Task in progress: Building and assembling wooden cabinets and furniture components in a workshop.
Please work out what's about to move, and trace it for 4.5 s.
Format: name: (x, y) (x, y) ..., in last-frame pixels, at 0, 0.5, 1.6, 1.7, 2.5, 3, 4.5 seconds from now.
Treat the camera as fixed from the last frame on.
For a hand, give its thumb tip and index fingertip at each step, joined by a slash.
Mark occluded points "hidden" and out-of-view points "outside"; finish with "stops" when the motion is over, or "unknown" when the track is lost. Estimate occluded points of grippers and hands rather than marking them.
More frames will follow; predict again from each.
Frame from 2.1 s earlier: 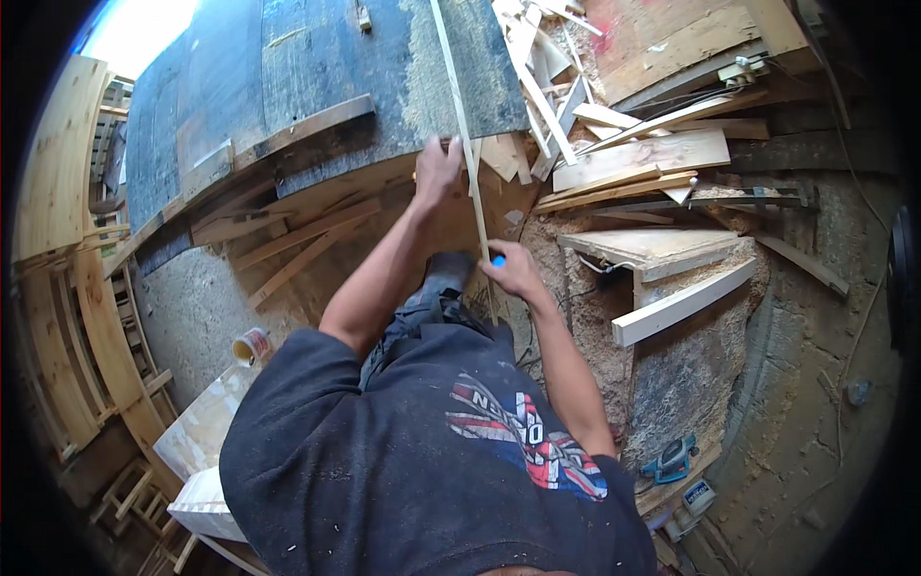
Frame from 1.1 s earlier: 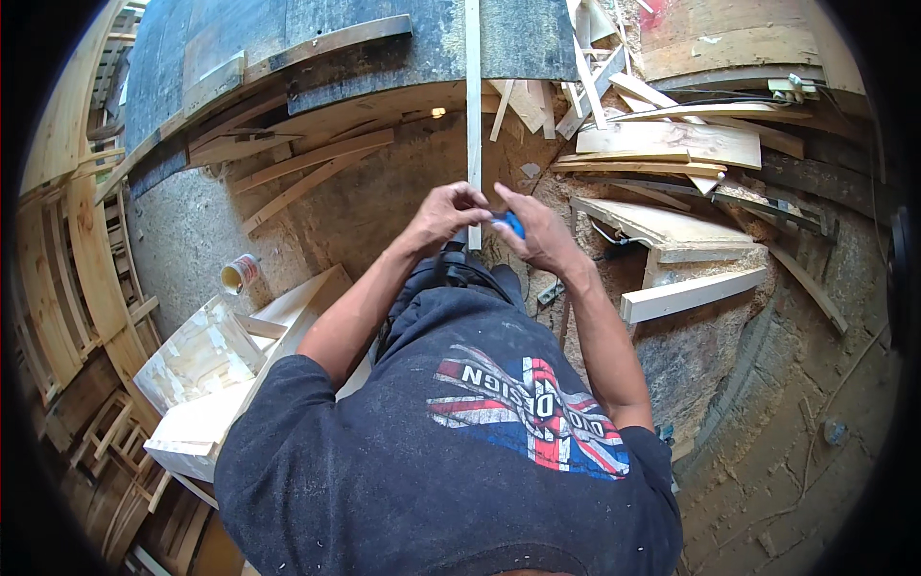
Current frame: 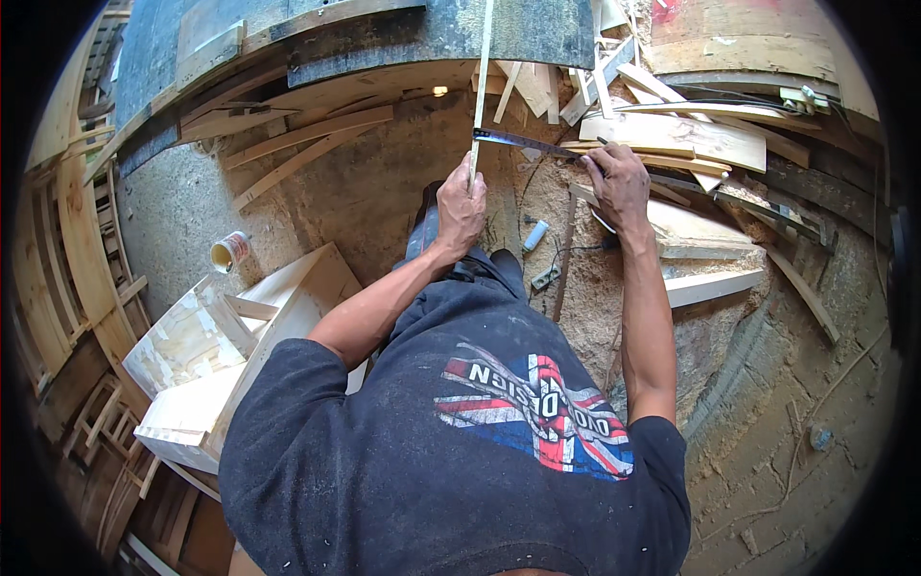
long thin wooden strip: (484, 75) (483, 75) (518, 138) (518, 141) (464, 97) (408, 373) (300, 523)
try square with blue handle: (540, 145) (542, 147) (639, 345) (637, 341) hidden hidden hidden
left hand: (479, 179)/(472, 155) (478, 177)/(472, 151) (502, 228)/(506, 227) (498, 234)/(504, 232) (444, 268)/(456, 262) (406, 409)/(411, 403) (395, 493)/(393, 482)
right hand: (587, 158)/(592, 156) (591, 164)/(596, 160) (661, 330)/(655, 336) (660, 328)/(655, 335) (667, 323)/(689, 327) (442, 315)/(420, 300) (351, 545)/(335, 543)

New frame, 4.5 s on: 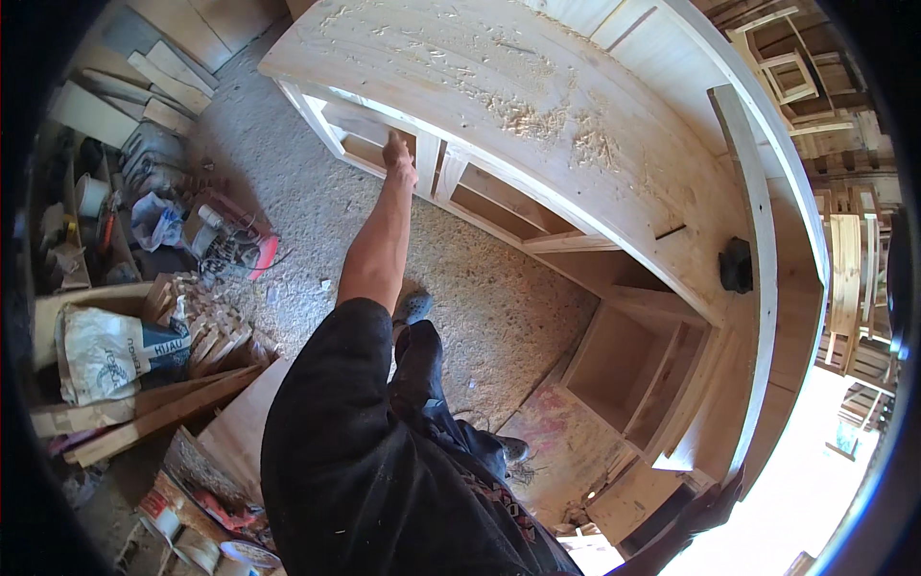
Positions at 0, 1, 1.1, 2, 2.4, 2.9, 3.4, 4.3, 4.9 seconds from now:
long thin wooden strip: (764, 302) (698, 384) (669, 401) (682, 396) (639, 477) (786, 531) (803, 471) hidden (819, 375)
wooden cabinet door frame: (371, 118) (423, 291) (457, 328) (643, 462) (641, 470) (733, 493) (766, 420) (769, 387) (787, 367)
left hand: (389, 128)/(396, 139) (376, 217)/(388, 232) (409, 242)/(421, 261) (710, 441)/(706, 408) (684, 373)/(707, 309) (842, 301)/(823, 298) (822, 275)/(806, 269) (817, 258)/(814, 255) (823, 240)/(825, 219)
right hand: (722, 480)/(741, 468) (676, 482)/(697, 468) (659, 482)/(682, 471) (628, 474)/(662, 466) (637, 512)/(662, 503) (751, 543)/(766, 540) (778, 483)/(789, 476) unknown

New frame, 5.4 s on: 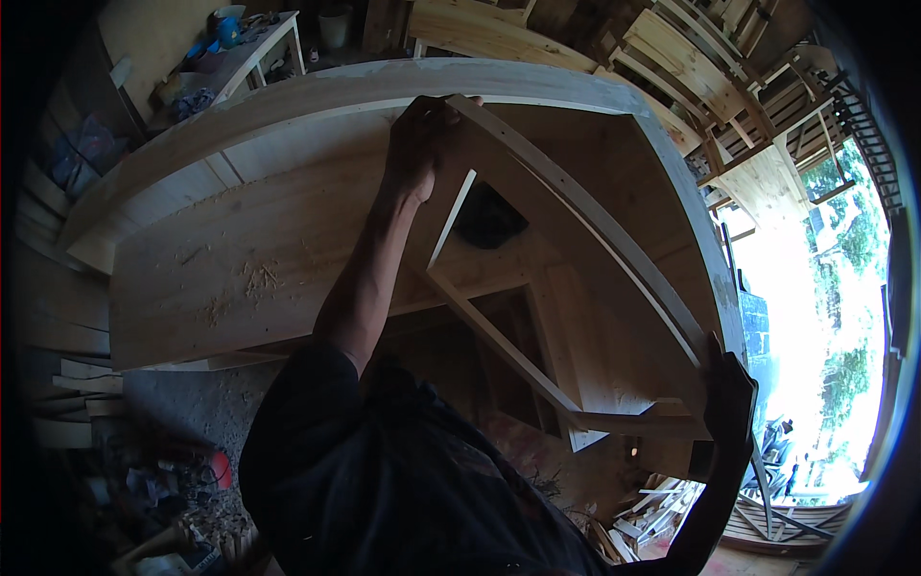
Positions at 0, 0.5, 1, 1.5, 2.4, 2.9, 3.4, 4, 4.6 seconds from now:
long thin wooden strip: (626, 245) (620, 251) (619, 239) (627, 245) (660, 309) (661, 309) (645, 271) (665, 278) (619, 206)
wooden cabinet door frame: (554, 295) (549, 297) (556, 294) (554, 289) (572, 306) (586, 325) (564, 299) (559, 288) (538, 269)
left hand: (449, 107)/(460, 102) (452, 107)/(456, 95) (465, 112)/(464, 97) (455, 105)/(462, 103) (427, 107)/(431, 90) (417, 89)/(426, 88) (440, 115)/(442, 107) (648, 240)/(649, 204) (688, 331)/(678, 328)
right hand: (714, 374)/(711, 332) (705, 382)/(708, 339) (703, 380)/(708, 336) (702, 371)/(703, 339) (686, 354)/(695, 333) (684, 350)/(690, 329) (690, 356)/(699, 328) (706, 356)/(710, 330) (472, 361)/(472, 346)

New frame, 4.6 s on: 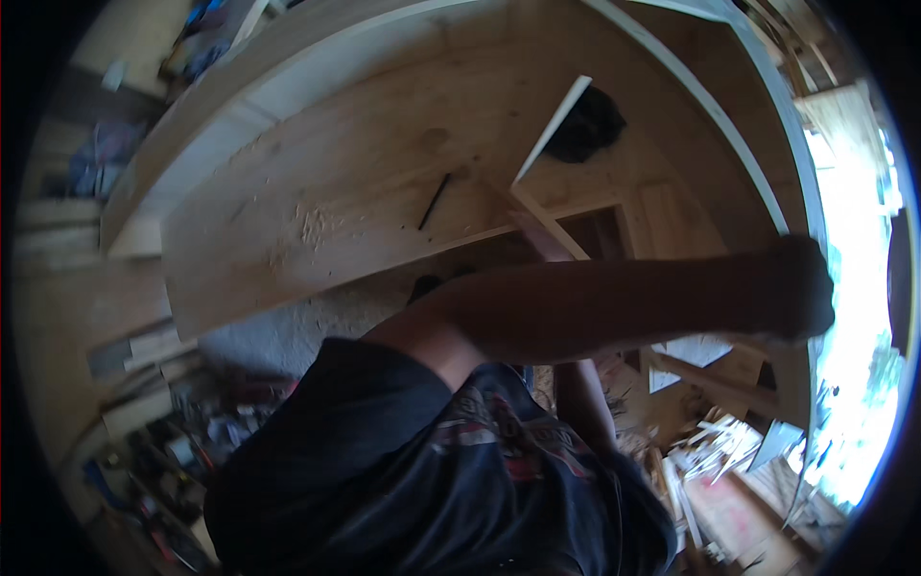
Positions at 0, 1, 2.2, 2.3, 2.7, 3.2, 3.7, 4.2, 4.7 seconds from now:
long thin wooden strip: (741, 144) (809, 332) (809, 319) (807, 321) (807, 351) (803, 360) (799, 372) (834, 355) hidden
wooden cabinet door frame: (640, 202) (706, 292) (703, 279) (701, 278) (705, 289) (714, 312) (719, 365) (722, 343) (765, 273)
black pencil: (433, 202) hidden (785, 432) (786, 433) (781, 427) (781, 428) (725, 389) (739, 395) (766, 382)
left hand: (795, 320)/(786, 315) (772, 239)/(808, 258) (765, 229)/(802, 248) (762, 227)/(801, 245) (762, 236)/(800, 251) (761, 243)/(801, 267) (763, 304)/(796, 281) (826, 253)/(841, 225) unknown
right hand: (559, 295)/(559, 277) (652, 405)/(668, 403) (765, 412)/(784, 406) (764, 413)/(783, 408) (759, 410)/(776, 401) (759, 414)/(777, 405) (719, 358)/(732, 358) (744, 376)/(737, 363) (769, 364)/(753, 345)

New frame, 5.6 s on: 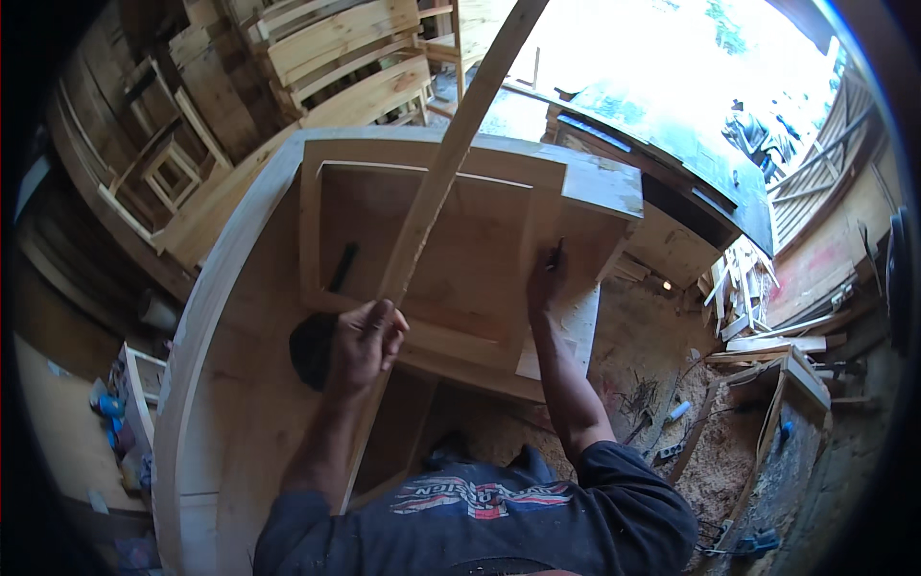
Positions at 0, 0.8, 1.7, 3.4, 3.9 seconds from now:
long thin wooden strip: (432, 194) (714, 257) (710, 196) (708, 245) (716, 210)
wooden cabinet door frame: (424, 252) (535, 251) hidden hidden hidden
black pencil: (555, 253) (709, 304) (767, 246) hidden (757, 250)
left hand: (384, 299)/(401, 329) (695, 309)/(708, 314) (702, 190)/(704, 184) (680, 197)/(685, 182) (697, 203)/(704, 186)
right hand: (542, 248)/(548, 251) (708, 310)/(714, 286) (763, 250)/(764, 242) (831, 328)/(829, 331) (757, 251)/(759, 243)

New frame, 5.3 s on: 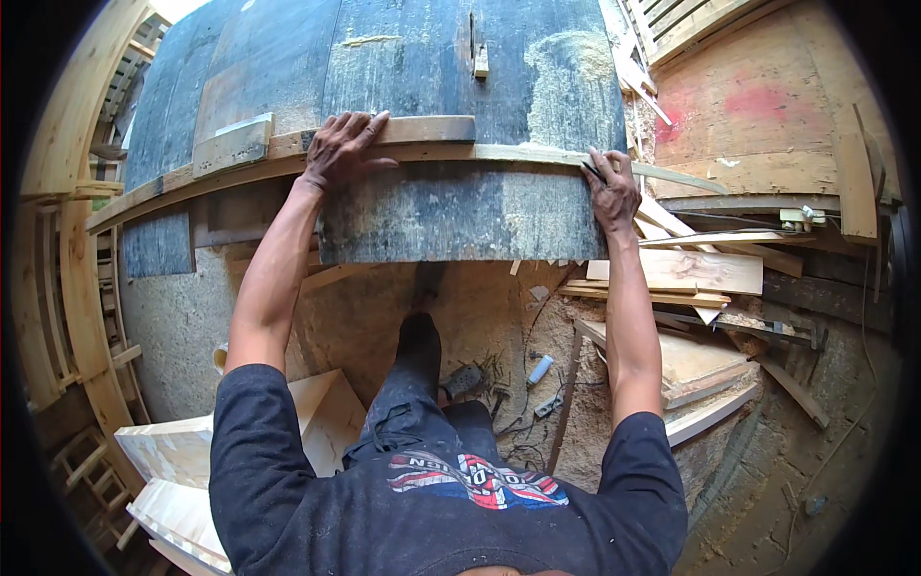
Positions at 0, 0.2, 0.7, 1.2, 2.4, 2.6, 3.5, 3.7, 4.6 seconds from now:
long thin wooden strip: (417, 151) (415, 110) (418, 89) (413, 80) (413, 80) (416, 76) (420, 72) (423, 69) (298, 74)
black pencil: (593, 171) (590, 129) (595, 108) (602, 99) (607, 99) (605, 94) (601, 91) (598, 88) (612, 106)
dark sliding saw table with wooden fence: (396, 101) (402, 79) (411, 88) (412, 95) (416, 98) (420, 93) (417, 80) (413, 75) (412, 69)
left hand: (392, 160)/(387, 111) (393, 118)/(389, 72) (394, 96)/(390, 54) (393, 89)/(390, 50) (395, 90)/(383, 47) (395, 88)/(385, 44) (392, 79)/(390, 38) (393, 76)/(390, 35) (397, 69)/(389, 26)
right hand: (584, 170)/(593, 149) (581, 129)/(590, 113) (584, 107)/(591, 94) (585, 101)/(598, 87) (588, 100)/(599, 89) (589, 96)/(600, 85) (585, 93)/(594, 81) (583, 91)/(592, 77) (607, 99)/(612, 86)

